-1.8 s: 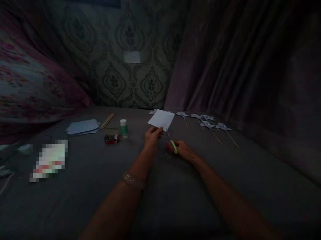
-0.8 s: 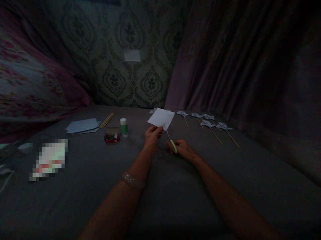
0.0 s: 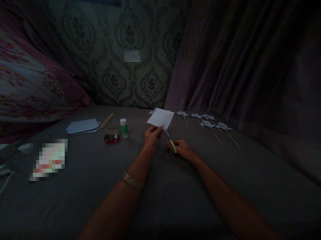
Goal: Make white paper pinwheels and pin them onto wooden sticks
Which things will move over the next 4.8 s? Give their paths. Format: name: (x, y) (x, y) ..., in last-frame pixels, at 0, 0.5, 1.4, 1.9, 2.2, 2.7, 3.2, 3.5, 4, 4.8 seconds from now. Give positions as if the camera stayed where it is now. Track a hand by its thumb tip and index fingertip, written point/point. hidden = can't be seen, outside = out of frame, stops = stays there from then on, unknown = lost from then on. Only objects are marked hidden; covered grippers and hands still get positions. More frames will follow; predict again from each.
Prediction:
white paper square with corner slits: (161, 118) (161, 118) (164, 117) (166, 117) (166, 117) (166, 117) (166, 118) (158, 118) (156, 118) (169, 131)
green-handled scissors: (171, 141) (170, 141) (171, 140) (172, 139) (172, 138) (172, 138) (172, 139) (171, 144) (191, 140) (195, 141)
left hand: (164, 126)/(161, 129) (164, 126)/(161, 128) (168, 128)/(164, 126) (169, 130)/(166, 127) (169, 129)/(166, 127) (168, 129)/(166, 125) (166, 127)/(164, 128) (160, 125)/(156, 129) (158, 125)/(154, 130) (166, 135)/(165, 135)
right hand: (165, 143)/(171, 152) (164, 144)/(171, 152) (165, 143)/(170, 149) (166, 142)/(171, 147) (166, 141)/(170, 148) (166, 141)/(171, 148) (165, 141)/(170, 148) (167, 150)/(174, 154) (194, 144)/(197, 145) (198, 142)/(198, 143)

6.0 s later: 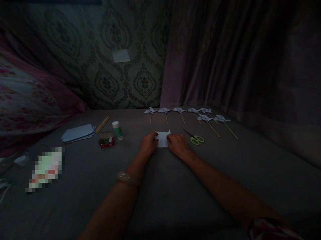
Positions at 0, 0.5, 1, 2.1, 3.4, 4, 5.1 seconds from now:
green and white glue tube: (118, 131) (118, 131) (118, 131) (118, 131) (136, 121) (155, 133) (162, 129)
left hand: (158, 141)/(160, 136) (157, 142)/(160, 142) (139, 131)/(141, 130) (99, 123)/(97, 125) (137, 121)/(136, 123) (160, 135)/(155, 132) (159, 145)/(162, 143)
right hand: (169, 140)/(167, 139) (166, 141)/(163, 141) (169, 142)/(163, 141) (169, 142)/(162, 141) (165, 140)/(162, 140) (158, 142)/(159, 132) (162, 125)/(166, 127)

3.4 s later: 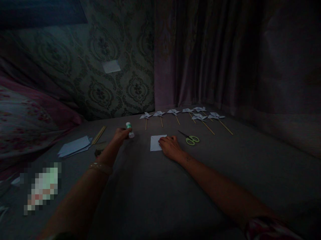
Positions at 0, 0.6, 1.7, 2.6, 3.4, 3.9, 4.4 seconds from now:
green and white glue tube: (129, 129) (142, 143) (147, 137) (152, 135) stops
left hand: (131, 129)/(131, 131) (153, 141)/(149, 138) (155, 151)/(158, 148) stops
right hand: (160, 144)/(159, 144) (154, 147)/(154, 137) (156, 130)/(161, 131) (156, 136)/(157, 133) (156, 137)/(158, 132) stops

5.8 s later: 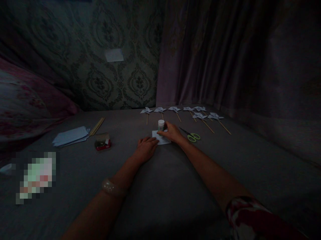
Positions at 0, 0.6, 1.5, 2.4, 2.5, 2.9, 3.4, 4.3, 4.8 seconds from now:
green and white glue tube: (161, 127) (161, 127) (162, 129) (163, 127) (166, 126) (170, 123) (162, 128) stops
right hand: (158, 133)/(161, 127) (158, 134)/(161, 128) (160, 134)/(160, 130) (161, 132)/(161, 131) (163, 128)/(164, 129) (166, 124)/(168, 125) (160, 133)/(161, 131) stops

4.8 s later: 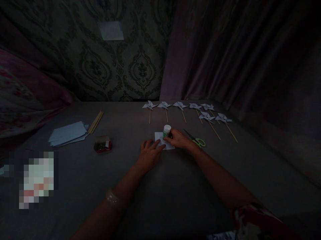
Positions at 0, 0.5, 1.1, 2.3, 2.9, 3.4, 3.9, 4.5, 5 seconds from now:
green and white glue tube: (167, 132) (165, 132) (166, 133) (169, 133) (155, 131) (95, 124) (109, 128) (112, 133) (111, 132)
left hand: (161, 151)/(166, 146) (161, 151)/(165, 146) (161, 151)/(166, 146) (171, 138)/(168, 131) (159, 134)/(155, 132) (100, 123)/(97, 122) (112, 126)/(109, 128) (115, 132)/(111, 132) (114, 133)/(110, 130)
right hand: (163, 139)/(164, 136) (163, 138)/(163, 135) (164, 139)/(163, 136) (173, 131)/(172, 134) (167, 134)/(166, 142) (167, 139)/(165, 136) (170, 139)/(167, 136) stops

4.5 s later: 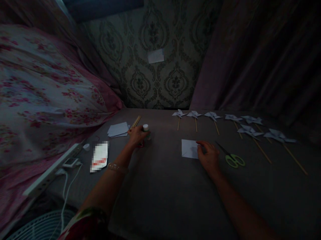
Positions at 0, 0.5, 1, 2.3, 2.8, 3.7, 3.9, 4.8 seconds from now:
white paper square with corner slits: (191, 149) (191, 149) (191, 149) (189, 148) (193, 134) (182, 134) (176, 131) (175, 131)
left hand: (149, 132)/(146, 132) (148, 133)/(146, 130) (159, 135)/(157, 133) (183, 146)/(183, 144) (177, 131)/(182, 133) (181, 136)/(180, 135) (176, 134)/(175, 133) (176, 135)/(175, 133)
right hand: (199, 146)/(195, 143) (199, 146)/(195, 142) (204, 141)/(202, 139) (198, 145)/(197, 143) (204, 130)/(204, 127) (194, 132)/(193, 126) (188, 140)/(185, 136) (181, 144)/(179, 143)

